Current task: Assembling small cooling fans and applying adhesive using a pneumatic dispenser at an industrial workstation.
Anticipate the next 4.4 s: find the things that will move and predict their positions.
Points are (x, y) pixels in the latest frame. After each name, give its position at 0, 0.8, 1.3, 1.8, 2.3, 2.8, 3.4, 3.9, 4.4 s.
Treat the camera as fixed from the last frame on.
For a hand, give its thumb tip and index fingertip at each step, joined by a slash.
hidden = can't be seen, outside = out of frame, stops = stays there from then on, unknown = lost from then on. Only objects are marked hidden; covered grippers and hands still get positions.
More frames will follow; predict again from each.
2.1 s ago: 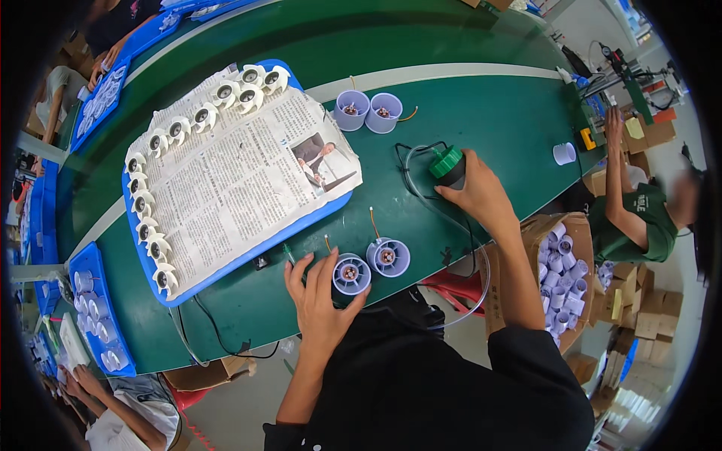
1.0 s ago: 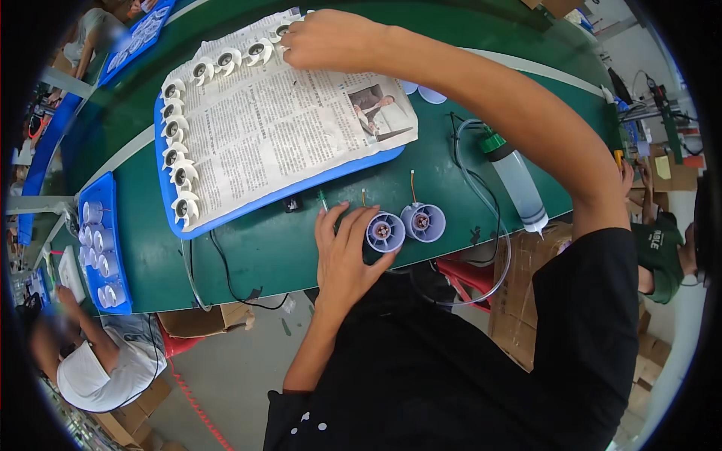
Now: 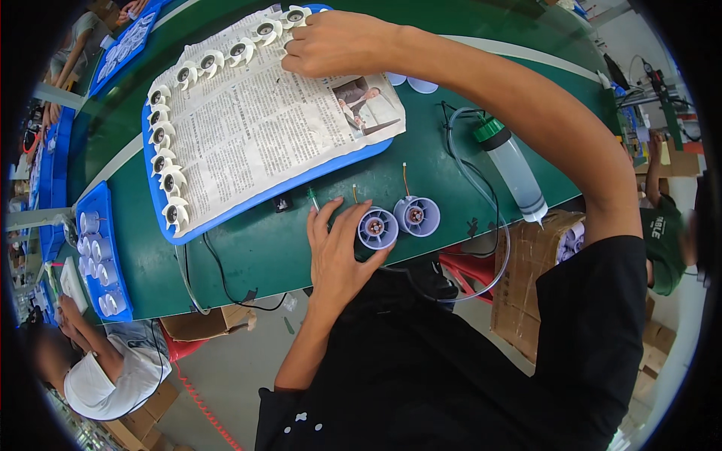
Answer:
lavender fan housing: (377, 229) (358, 237) (342, 236) (337, 230) (351, 238) (352, 238) (345, 245) (373, 234) (371, 242)
white fan impeller: hidden (349, 134) (360, 154) (357, 217) (356, 236) (354, 238) (337, 244) (375, 234) (375, 240)
left hand: (385, 245)/(367, 205) (374, 247)/(352, 209) (371, 245)/(334, 202) (366, 241)/(334, 195) (376, 249)/(347, 201) (376, 248)/(348, 202) (352, 258)/(328, 218) (384, 251)/(368, 203) (380, 257)/(364, 209)
right hand: (313, 54)/(305, 55) (387, 148)/(397, 145) (388, 163)/(413, 167) (390, 212)/(387, 204) (380, 236)/(373, 220) (378, 244)/(367, 226) (351, 260)/(356, 241) (405, 241)/(396, 228) (387, 241)/(410, 244)

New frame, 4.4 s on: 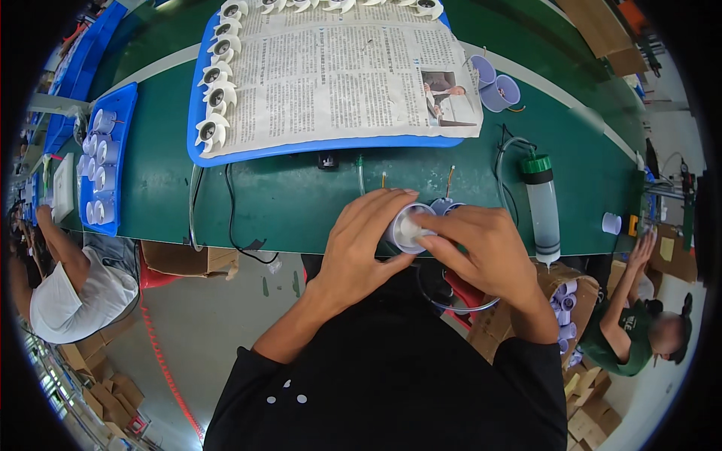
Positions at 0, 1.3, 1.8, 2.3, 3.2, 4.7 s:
lavender fan housing: (413, 228) (98, 212) stops
lavender fan housing: (447, 209) (447, 209) (447, 209) (447, 209) (402, 220) (107, 214)
white fan impeller: (413, 228) hidden hidden hidden hidden (106, 213)
white fan impeller: (340, 3) (340, 3) (340, 3) (363, 64) (407, 221) (106, 213)
left hand: (404, 246)/(409, 194) (106, 201)/(92, 201) (160, 193)/(158, 185) (458, 248)/(452, 186) (410, 241)/(400, 190) (115, 203)/(95, 211)
right hand: (426, 232)/(444, 242) (477, 189)/(480, 210) (477, 101)/(480, 103) (339, 19)/(333, 15) (425, 215)/(425, 210) (454, 176)/(458, 193)

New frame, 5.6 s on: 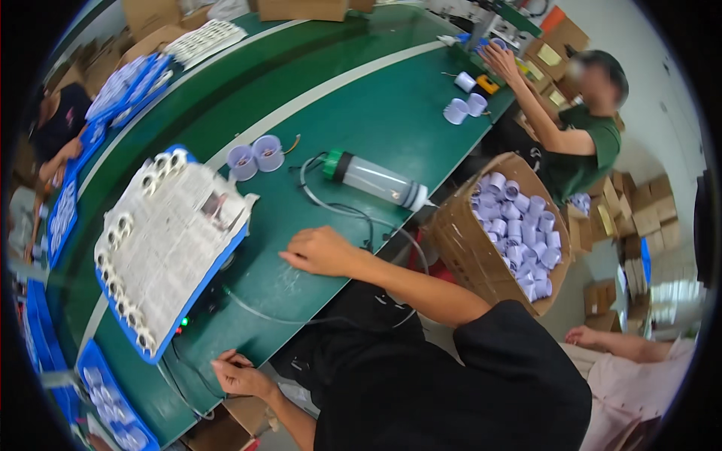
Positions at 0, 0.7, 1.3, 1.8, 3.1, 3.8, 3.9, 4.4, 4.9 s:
clear dispenser syringe with green cap: (375, 180) (375, 180) (375, 180) (375, 180) (279, 235) (269, 250) (269, 249) (259, 259) (257, 259)
lavender fan housing: (456, 110) (460, 113) (376, 126) (276, 287) (293, 283) stops
left hand: (211, 359)/(230, 350) (240, 335)/(251, 339) (241, 332)/(254, 336) (305, 298)/(258, 282) (315, 297)/(277, 271) (316, 295)/(276, 270) unknown
right hand: (283, 257)/(298, 256) (455, 118)/(490, 117) (364, 143)/(382, 114) (323, 289)/(297, 241) (358, 197)/(258, 137) (351, 202)/(258, 150) (352, 201)/(261, 149) (351, 202)/(252, 162) (352, 190)/(257, 154)

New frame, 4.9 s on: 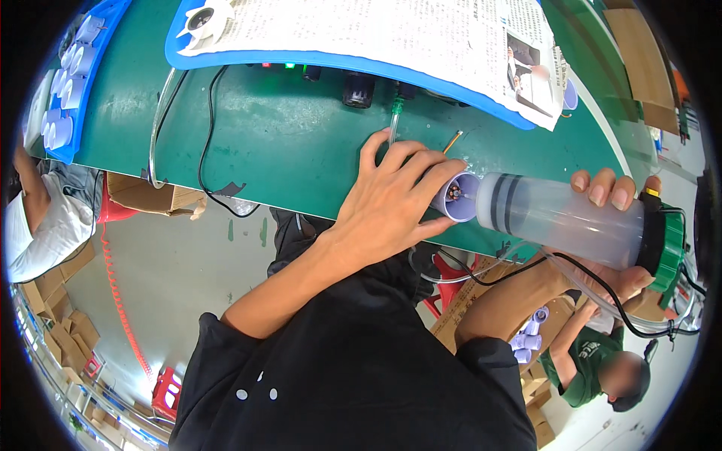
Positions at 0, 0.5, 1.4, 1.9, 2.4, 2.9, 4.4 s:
clear dispenser syringe with green cap: (576, 222) (632, 271) (592, 252) (570, 243) stops
white fan impeller: outside outside outside outside outside outside (457, 200)
right hand: (637, 313)/(651, 178) (653, 294)/(666, 242) outside outside (478, 37)/(464, 17) (460, 24)/(444, 1) (481, 206)/(480, 201)

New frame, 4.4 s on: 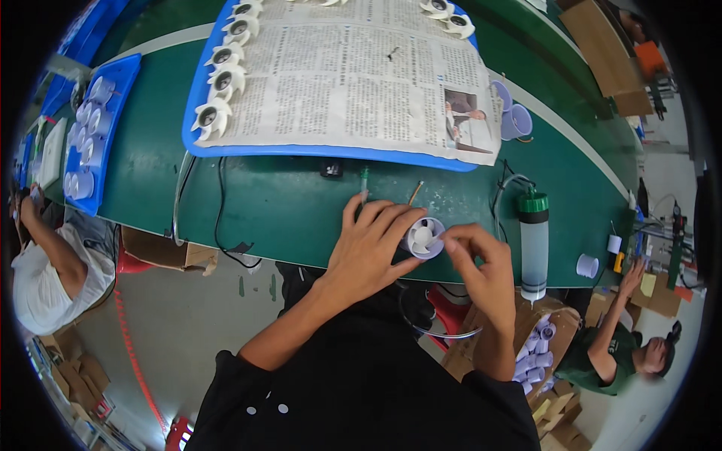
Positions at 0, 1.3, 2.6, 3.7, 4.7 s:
lavender fan housing: (424, 238) (89, 186) (86, 195) stops
white fan impeller: (423, 238) (86, 185) hidden hidden hidden
left hand: (416, 259)/(420, 210) (96, 184)/(74, 192) (301, 261)/(303, 261) (344, 270)/(342, 256) (365, 242)/(367, 223)
right hand: (445, 239)/(446, 235) (466, 199)/(467, 215) (466, 179)/(474, 198) (474, 186)/(483, 206) (478, 185)/(488, 206)

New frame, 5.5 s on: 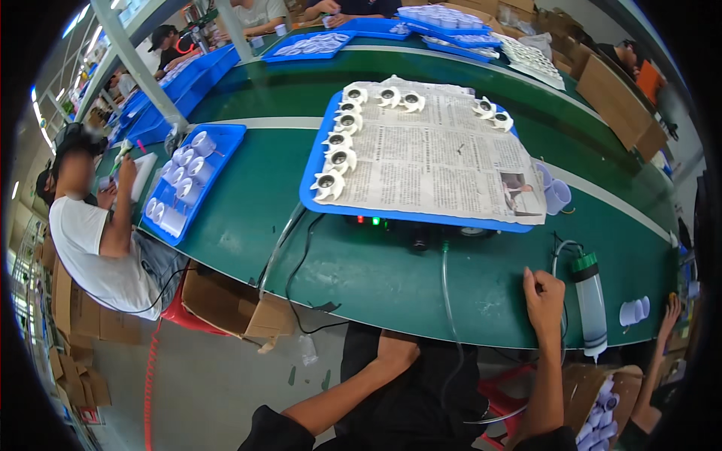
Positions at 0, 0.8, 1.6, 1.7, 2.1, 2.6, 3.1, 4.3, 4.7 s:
left hand: (415, 344)/(416, 328) (415, 355)/(417, 342) (394, 385)/(385, 391) (395, 394)/(386, 400) (459, 425)/(467, 410) (539, 444)/(549, 433) (515, 446)/(522, 444) (508, 391)/(506, 384) (526, 366)/(520, 357)
right hand: (527, 270)/(537, 290) (531, 278)/(541, 297) (512, 279)/(519, 292) (513, 279)/(519, 292) (510, 276)/(519, 290) (515, 274)/(522, 290) (517, 276)/(524, 292) (609, 293)/(610, 287) (637, 310)/(647, 298)

